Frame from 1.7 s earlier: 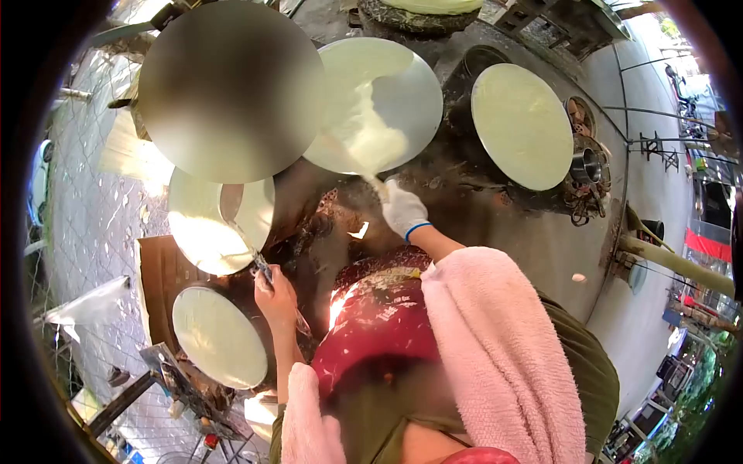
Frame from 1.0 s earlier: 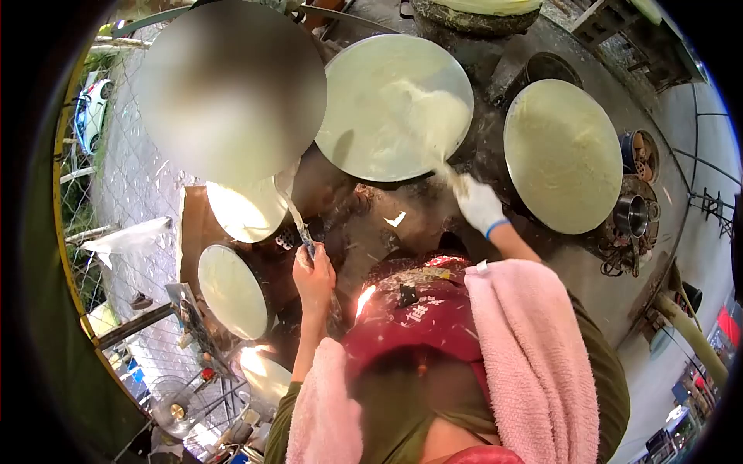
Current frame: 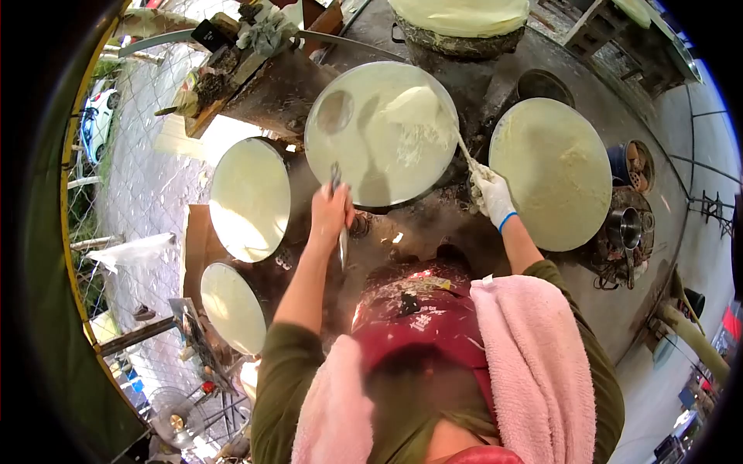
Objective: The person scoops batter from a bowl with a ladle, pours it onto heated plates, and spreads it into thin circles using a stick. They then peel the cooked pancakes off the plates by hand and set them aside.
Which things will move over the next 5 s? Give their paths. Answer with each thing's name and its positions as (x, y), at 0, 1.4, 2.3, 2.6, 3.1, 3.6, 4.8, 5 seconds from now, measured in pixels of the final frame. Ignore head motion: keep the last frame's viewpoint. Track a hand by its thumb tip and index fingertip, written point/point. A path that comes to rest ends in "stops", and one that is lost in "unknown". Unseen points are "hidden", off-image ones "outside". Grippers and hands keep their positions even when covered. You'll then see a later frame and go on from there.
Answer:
metal ladle: (336, 162) (294, 279) outside outside outside outside outside outside
wooden spreading stick: (455, 130) (407, 171) (328, 414) (354, 436) outside outside (263, 441) (269, 436)
thin round pancake: hidden (360, 444) (360, 444) (360, 444) (360, 444) (369, 450) (301, 446) (304, 443)
left hand: (347, 184)/(347, 192) (299, 297)/(305, 299) outside outside outside outside outside outside
right hand: (472, 176)/(469, 171) (450, 215)/(449, 198) (337, 395)/(324, 395) (352, 415)/(344, 416) (401, 454)/(393, 456) outside (281, 441)/(278, 439) (289, 435)/(285, 432)

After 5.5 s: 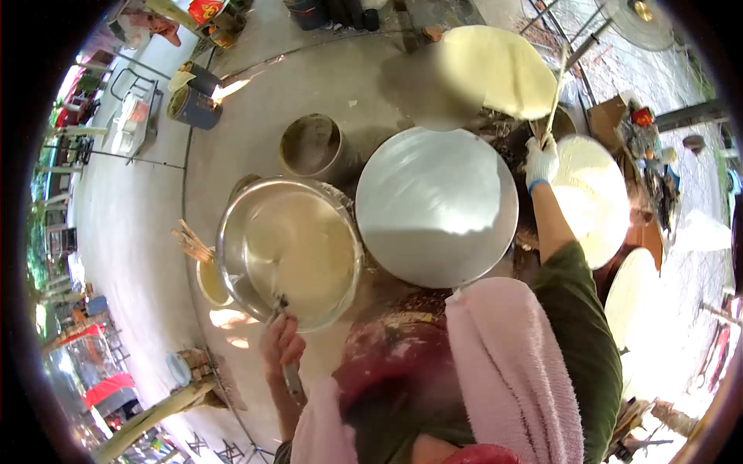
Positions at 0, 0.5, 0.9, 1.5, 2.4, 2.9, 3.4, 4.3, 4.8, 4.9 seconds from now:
metal ladle: (279, 299) (439, 217) (452, 192) (348, 222) (310, 289) (328, 309) (334, 320) (391, 303) (271, 331) (271, 336)
wooden spreading stick: (556, 95) (526, 238) (505, 215) (458, 186) (474, 170) (431, 198) (440, 213) (457, 262) (395, 228) (427, 234)
left hand: (277, 319)/(289, 314) (439, 235)/(435, 248) (459, 217)/(444, 206) (356, 254)/(353, 255) (329, 311)/(331, 316) (342, 323)/(345, 330) (347, 330)/(346, 333) (383, 338)/(377, 335) (288, 347)/(290, 346) (287, 351)/(286, 348)
right hand: (531, 142)/(537, 139) (504, 297)/(524, 282) (508, 267)/(520, 248) (470, 248)/(474, 243) (503, 224)/(497, 220) (487, 229)/(481, 224) (494, 222)/(484, 215) (511, 279)/(502, 267) (395, 279)/(400, 272) (419, 282)/(424, 276)

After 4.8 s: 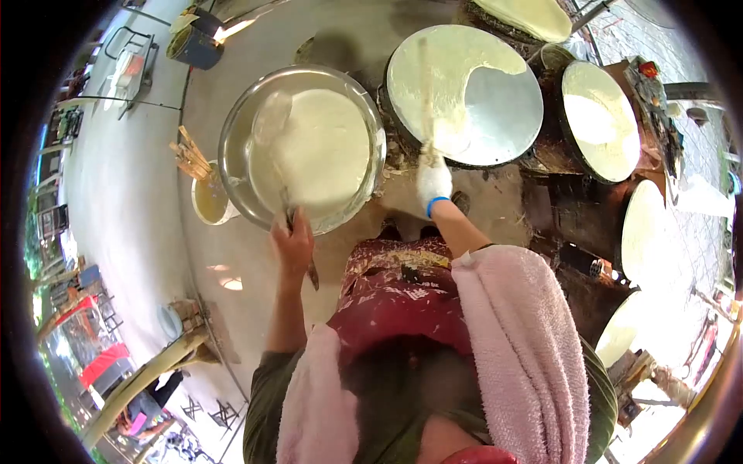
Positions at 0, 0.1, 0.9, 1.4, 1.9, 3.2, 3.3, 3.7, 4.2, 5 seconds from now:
metal ladle: (284, 191) (280, 208) (336, 215) (392, 208) (398, 219) (433, 203) (437, 186) (463, 123) (470, 152) (414, 145)
wooden spreading stick: (427, 102) (459, 112) (507, 113) (522, 96) (501, 45) (509, 95) (510, 114) (507, 146) (510, 141) (454, 176)
left hand: (303, 212)/(304, 214) (299, 227)/(297, 225) (353, 232)/(356, 242) (409, 230)/(413, 241) (421, 243)/(424, 252) (446, 218)/(446, 228) (450, 201)/(449, 211) (470, 133)/(471, 142) (478, 158)/(481, 160) (389, 163)/(399, 163)
right hand: (425, 155)/(428, 152) (450, 161)/(454, 159) (522, 167)/(523, 174) (545, 144)/(543, 149) (532, 75)/(538, 67) (551, 142)/(546, 130) (553, 149)/(547, 137) (540, 186)/(536, 174) (533, 197)/(531, 184) (469, 228)/(473, 214)

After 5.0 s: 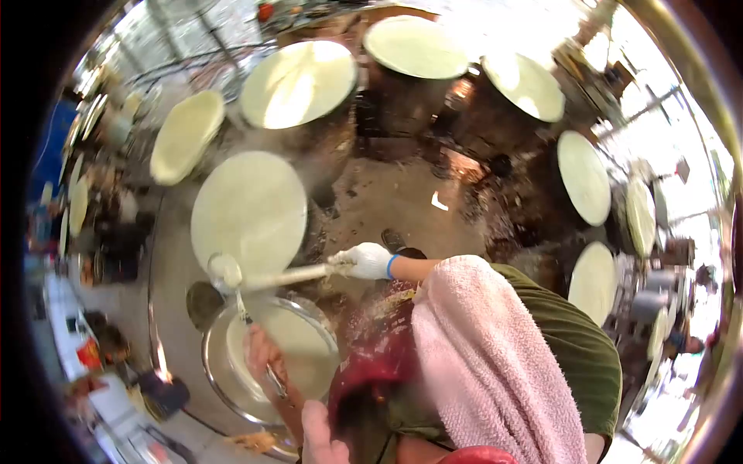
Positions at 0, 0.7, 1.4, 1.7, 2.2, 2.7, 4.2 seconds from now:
metal ladle: (246, 319) (316, 393) (300, 360) (324, 394) outside (268, 454) (629, 226)
wooden spreading stick: (293, 275) (397, 284) (378, 356) (368, 382) (367, 431) (432, 368) (615, 230)
left hand: (255, 341)/(256, 334) (317, 412)/(321, 405) (306, 375)/(304, 380) (328, 398)/(335, 405) outside (283, 458)/(287, 452) (626, 218)/(628, 234)
right hand: (340, 272)/(333, 262) (448, 315)/(444, 305) (425, 392)/(423, 378) (411, 405)/(409, 394) (430, 443)/(425, 434) (457, 407)/(457, 396) (593, 252)/(605, 259)

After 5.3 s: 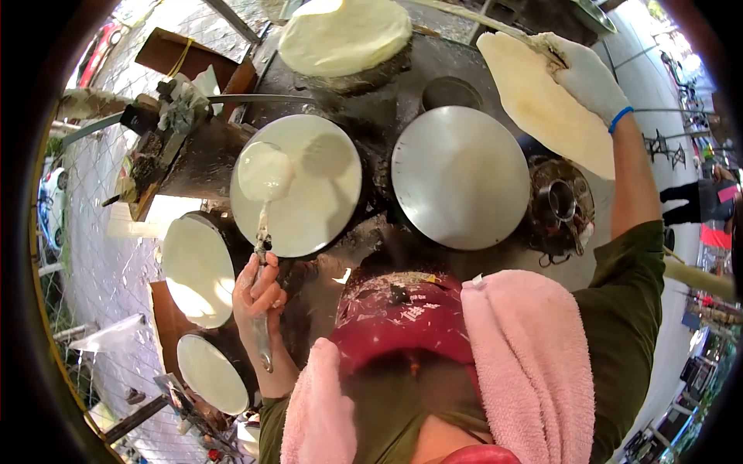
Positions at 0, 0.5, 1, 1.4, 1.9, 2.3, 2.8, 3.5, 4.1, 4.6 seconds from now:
metal ladle: (262, 238) (208, 199) (210, 177) (252, 161) (502, 174) (473, 157) (420, 170) (361, 243) (379, 277) (380, 263)
wooden spreading stick: (476, 16) outside outside (420, 4) (542, 163) (520, 189) (496, 176) (476, 165) (482, 149) (452, 177)
thin round pancake: (543, 104) (328, 8) (341, 36) (351, 44) stops
left hand: (248, 258)/(266, 257) (202, 219)/(217, 221) (203, 196)/(220, 202) (248, 180)/(265, 192) (500, 186)/(503, 196) (465, 184)/(458, 169) (419, 202)/(418, 199) (375, 263)/(376, 271) (395, 294)/(396, 301) (397, 279)/(391, 285)
right hand: (551, 65)/(531, 42) outside (401, 34)/(410, 30) (420, 43)/(440, 38) (540, 219)/(544, 209) (524, 240)/(529, 234) (495, 226)/(494, 219) (499, 216)/(496, 210) (517, 186)/(510, 180) (510, 193)/(501, 190)

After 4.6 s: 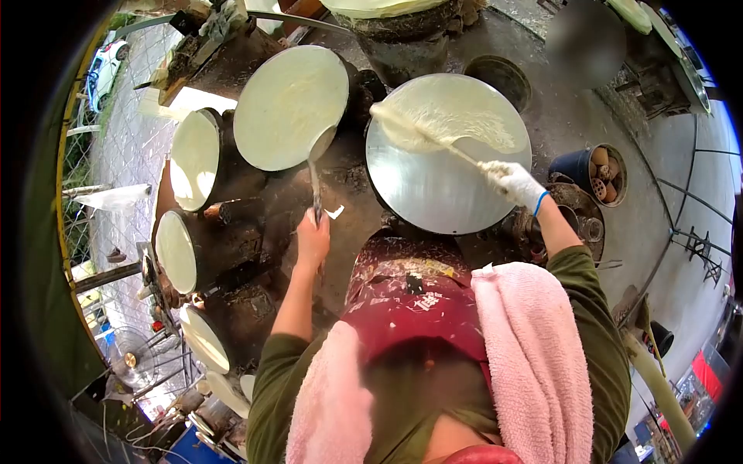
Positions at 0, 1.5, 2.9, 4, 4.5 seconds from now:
metal ladle: (317, 191) (253, 233) (314, 267) (359, 237) (441, 171)
wooden spreading stick: (432, 137) (437, 186) (493, 194) (488, 181) (476, 208)
left hand: (326, 212)/(321, 216) (264, 257)/(265, 260) (328, 290)/(331, 294) (368, 259)/(367, 267) (446, 179)/(445, 187)
right hand: (492, 179)/(484, 171) (412, 228)/(406, 233) (507, 234)/(515, 223) (498, 239)/(497, 228) (462, 262)/(463, 255)

